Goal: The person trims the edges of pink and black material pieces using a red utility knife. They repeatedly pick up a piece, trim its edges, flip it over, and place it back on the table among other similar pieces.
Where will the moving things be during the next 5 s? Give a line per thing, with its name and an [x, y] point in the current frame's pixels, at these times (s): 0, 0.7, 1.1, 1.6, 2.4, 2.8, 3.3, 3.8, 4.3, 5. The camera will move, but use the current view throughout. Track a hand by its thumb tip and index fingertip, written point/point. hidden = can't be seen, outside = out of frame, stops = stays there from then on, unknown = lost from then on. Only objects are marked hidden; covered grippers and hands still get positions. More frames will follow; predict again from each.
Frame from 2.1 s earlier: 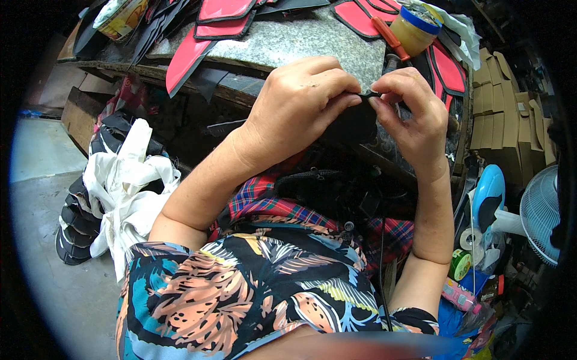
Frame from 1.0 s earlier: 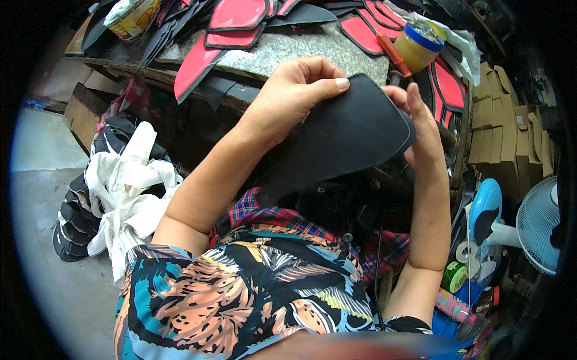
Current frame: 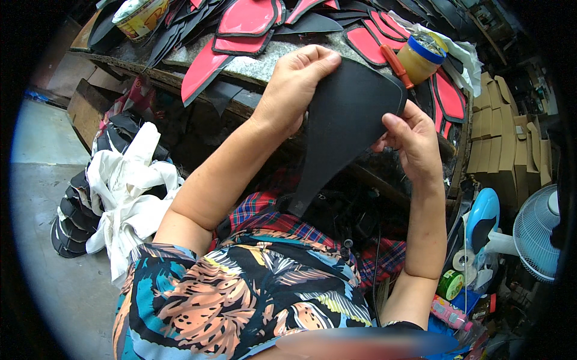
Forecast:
pink and black shoe piece: [347, 117] [368, 114] [324, 118] [326, 119] [326, 118] [324, 118] [322, 116] [326, 112] [346, 105] [338, 117]
claw hammer: hidden hidden [413, 120] [378, 85] [379, 84] [365, 84] [396, 104] [408, 128] [409, 129] [407, 106]
left hand: [335, 55]/[347, 62] [361, 122]/[366, 106] [315, 108]/[314, 56] [318, 113]/[307, 59] [319, 111]/[307, 61] [316, 109]/[308, 59] [315, 110]/[310, 63] [306, 106]/[310, 66] [331, 130]/[345, 119] [345, 108]/[350, 96]
right hand: [387, 110]/[379, 104] [410, 111]/[403, 108] [425, 140]/[432, 124] [394, 100]/[394, 75] [392, 97]/[390, 76] [379, 97]/[377, 77] [411, 126]/[413, 104] [417, 151]/[425, 135] [412, 152]/[425, 137] [418, 123]/[422, 103]

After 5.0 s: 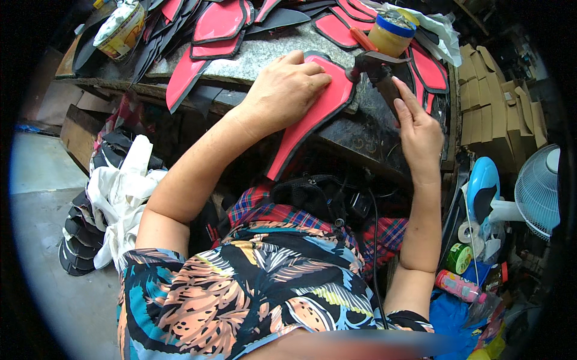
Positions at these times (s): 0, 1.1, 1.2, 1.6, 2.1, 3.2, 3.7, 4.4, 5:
pink and black shoe piece: [317, 103] [332, 66] [332, 62] [336, 56] [335, 55] [331, 96] [326, 99] [331, 102] [322, 110]
claw hammer: [384, 83] [407, 79] [364, 88] [361, 96] [373, 107] [419, 122] stops
red-handled pointed tool: [365, 41] [365, 41] [365, 41] [365, 41] [365, 41] [410, 28] [373, 21] [377, 31] [388, 28]
left hand: [323, 94]/[326, 81] [326, 48]/[327, 41] [324, 47]/[327, 39] [326, 32]/[326, 28] [327, 30]/[326, 27] [323, 67]/[314, 44] [319, 64]/[320, 36] [319, 70]/[311, 50] [322, 72]/[319, 61]
right hand: [398, 98]/[399, 78] [409, 109]/[413, 83] [380, 107]/[380, 88] [381, 109]/[382, 90] [390, 126]/[391, 104] [400, 47]/[403, 47] [348, 42]/[353, 33] [349, 49]/[354, 37] [356, 35]/[361, 22]

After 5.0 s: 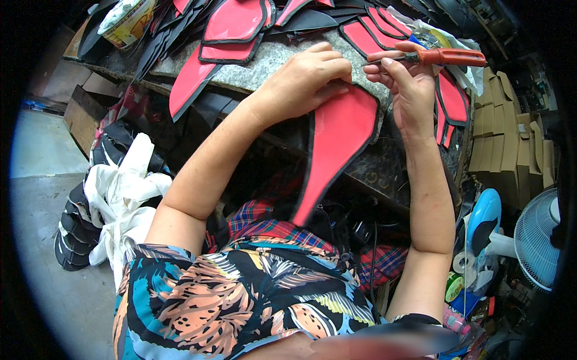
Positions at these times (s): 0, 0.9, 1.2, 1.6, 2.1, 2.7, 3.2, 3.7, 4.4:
pink and black shoe piece: [339, 133] [333, 136] [333, 137] [336, 132] [333, 135] [335, 133] [334, 132] [334, 134] [327, 135]
red-handled pointed tool: [426, 57] [408, 56] [398, 54] [409, 55] [396, 50] [401, 53] [397, 49] stops
right hand: [388, 56]/[394, 41] [371, 63]/[380, 65] [358, 70]/[371, 64] [371, 61]/[380, 65] [354, 67]/[368, 66] [360, 63]/[372, 63] [358, 61]/[369, 59] stops

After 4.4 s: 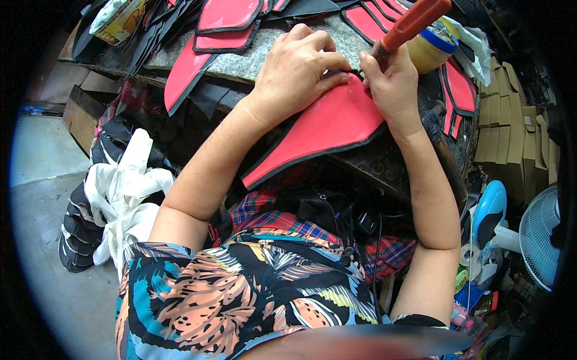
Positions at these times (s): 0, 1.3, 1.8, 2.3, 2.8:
red-handled pointed tool: [400, 32] [414, 38] [401, 36] [407, 35] [407, 38]
right hand: [358, 49]/[371, 49] [374, 43]/[382, 44] [353, 54]/[366, 47] [365, 46]/[375, 45] [365, 47]/[373, 46]

